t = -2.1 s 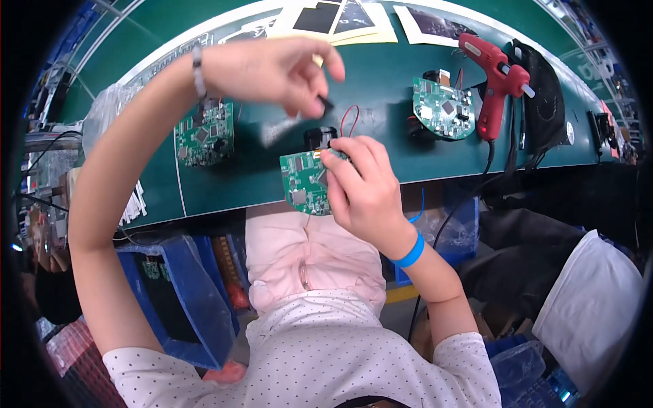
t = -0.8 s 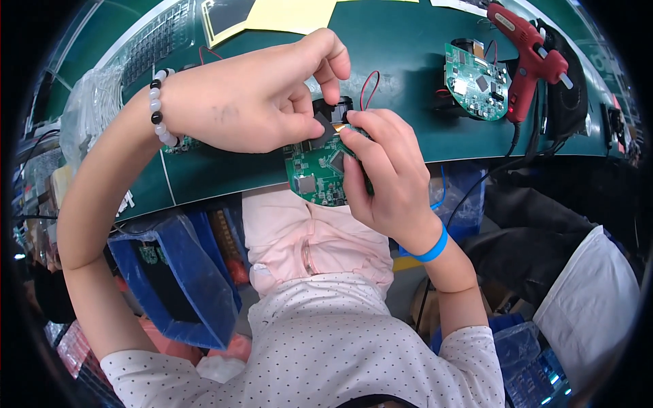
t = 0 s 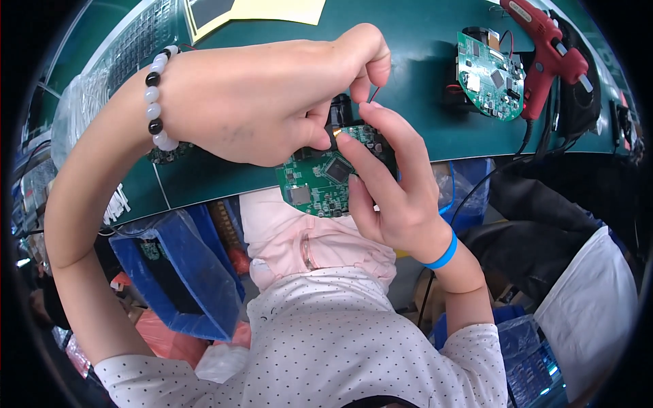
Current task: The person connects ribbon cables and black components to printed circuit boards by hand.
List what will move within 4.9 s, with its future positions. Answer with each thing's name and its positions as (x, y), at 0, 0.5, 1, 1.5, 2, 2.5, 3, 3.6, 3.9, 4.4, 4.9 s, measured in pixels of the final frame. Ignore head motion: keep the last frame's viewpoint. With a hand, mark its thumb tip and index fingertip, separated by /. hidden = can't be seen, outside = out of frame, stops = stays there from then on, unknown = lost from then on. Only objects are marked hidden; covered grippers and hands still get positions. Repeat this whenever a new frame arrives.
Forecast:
green circuit board with lens assembly: (329, 171) (332, 184) (335, 186) (336, 192) (335, 190) (334, 180) (335, 176) (335, 167) stops
small black tape patch: (331, 141) (339, 162) (353, 154) (365, 164) (358, 171) (354, 157) (335, 155) (325, 158) (291, 145) (316, 160) (324, 134)
left hand: (308, 125)/(365, 83) (315, 168)/(353, 103) (338, 165)/(375, 105) (350, 156)/(394, 95) (333, 155)/(369, 118) (321, 163)/(310, 161) (325, 158)/(319, 179) (303, 174)/(325, 137) (306, 169)/(297, 148) (313, 193)/(326, 139) (316, 138)/(307, 155)

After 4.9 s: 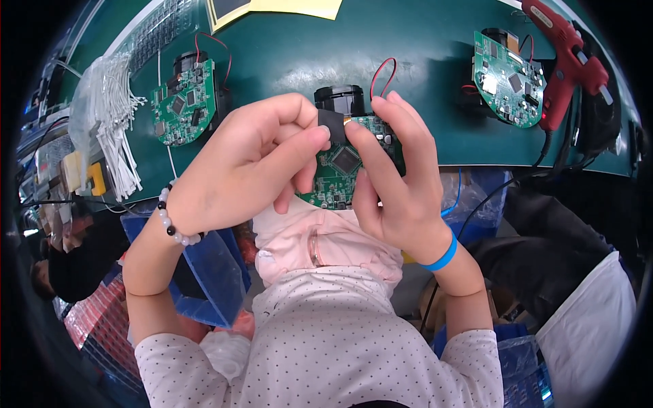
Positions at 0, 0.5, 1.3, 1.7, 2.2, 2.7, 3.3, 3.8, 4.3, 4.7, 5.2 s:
left hand: (323, 130)/(314, 147) (328, 137)/(315, 163) (330, 134)/(315, 160) (331, 135)/(314, 158) (329, 137)/(318, 153) stops

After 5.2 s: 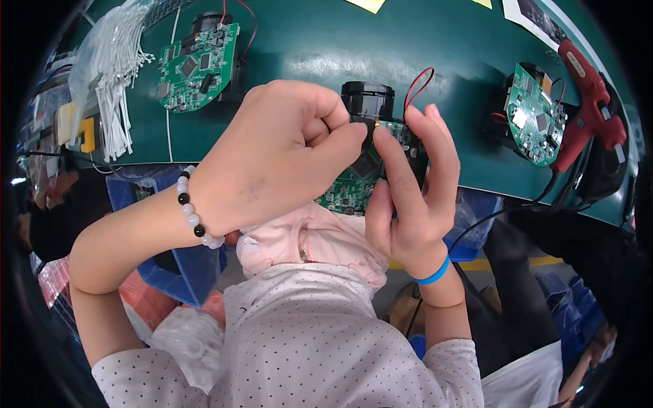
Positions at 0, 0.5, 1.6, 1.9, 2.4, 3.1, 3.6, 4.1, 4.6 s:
green circuit board with lens assembly: (362, 167) (358, 169) (358, 164) (356, 164) (360, 162) (355, 165) (347, 125) (321, 88) (321, 88)
small black tape patch: (365, 131) (365, 136) (355, 133) (354, 132) (363, 128) (356, 135) (345, 92) (319, 56) (319, 56)
left hand: (357, 129)/(331, 152) (360, 124)/(331, 155) (351, 127)/(284, 154) (335, 95)/(303, 74) (353, 124)/(333, 109) (286, 80)/(308, 96) (275, 183)/(282, 164) (190, 41)/(198, 30) outside
right hand: (393, 179)/(378, 131) (388, 178)/(372, 130) (380, 169)/(378, 125) (380, 172)/(378, 128) (384, 172)/(380, 128) (354, 181)/(436, 124) (317, 154)/(437, 85) (355, 152)/(471, 89) (383, 124)/(416, 86)

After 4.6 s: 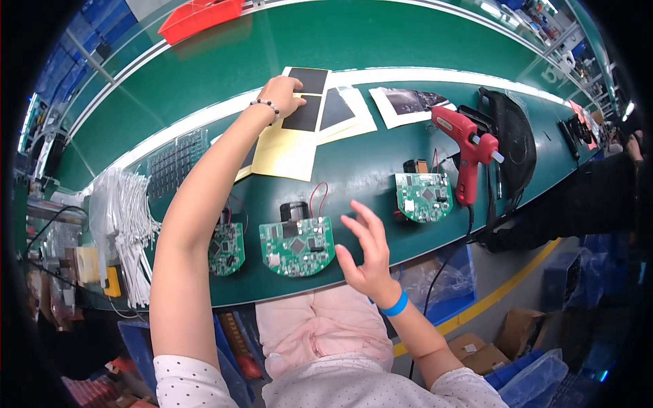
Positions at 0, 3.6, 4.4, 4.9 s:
left hand: (299, 101)/(296, 88) (286, 111)/(282, 107) (290, 106)/(281, 108) (286, 98)/(276, 96)

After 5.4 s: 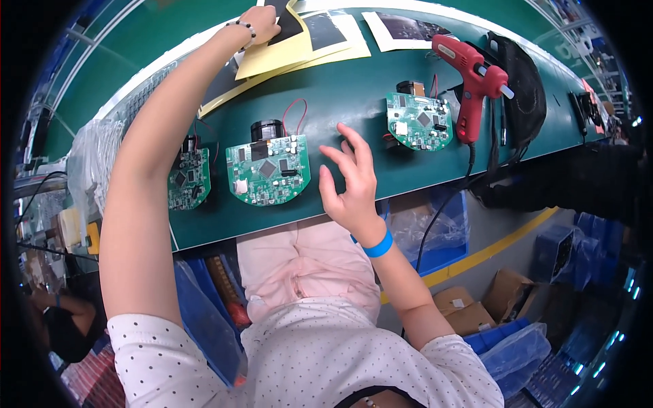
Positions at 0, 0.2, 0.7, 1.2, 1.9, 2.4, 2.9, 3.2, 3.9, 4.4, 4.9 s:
small black tape patch: hidden hidden hidden hidden (296, 34) outside outside (262, 2) (345, 7) (430, 33) (433, 35)
yellow backing sheet with black tape patches: (278, 37) (279, 32) (281, 47) (297, 47) (298, 50) (297, 47) (275, 44) (283, 62) (268, 44) stops
left hand: (275, 27)/(267, 26) (267, 24)/(263, 22) (275, 25)/(268, 23) (282, 24)/(274, 25) (291, 36)/(285, 33) (286, 8)/(270, 1) (247, 27)/outside (248, 51)/(257, 4) (277, 8)/outside (407, 83)/(430, 33) (418, 95)/(432, 42)
right hand: (323, 170)/(324, 150) (321, 166)/(320, 146) (281, 27)/(289, 14) (309, 40)/(317, 47) (308, 41)/(317, 48) (312, 36)/(314, 43) (291, 50)/(295, 63) (293, 97)/(298, 91) (369, 125)/(372, 97) (417, 129)/(446, 105) (414, 132)/(444, 108)

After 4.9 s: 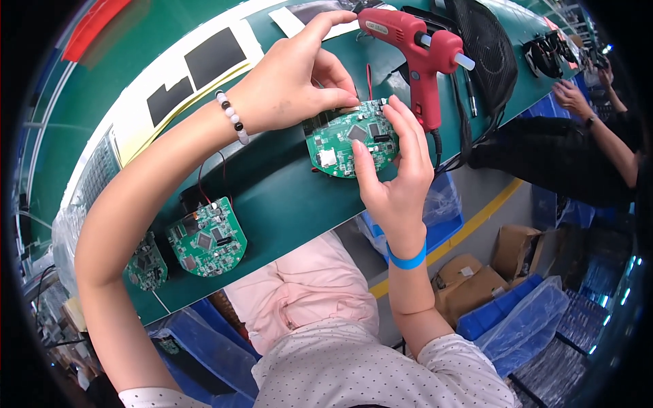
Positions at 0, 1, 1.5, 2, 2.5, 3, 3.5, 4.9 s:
small black tape patch: (352, 16) (357, 21) (363, 29) (370, 39) (390, 43) (367, 41) hidden (297, 81)
left hand: (351, 99)/(355, 25) (352, 109)/(371, 13) (353, 108)/(373, 11) (354, 110)/(370, 28) (338, 123)/(375, 46) (361, 94)/(383, 31) (339, 103)/(357, 20) (301, 167)/(294, 87)

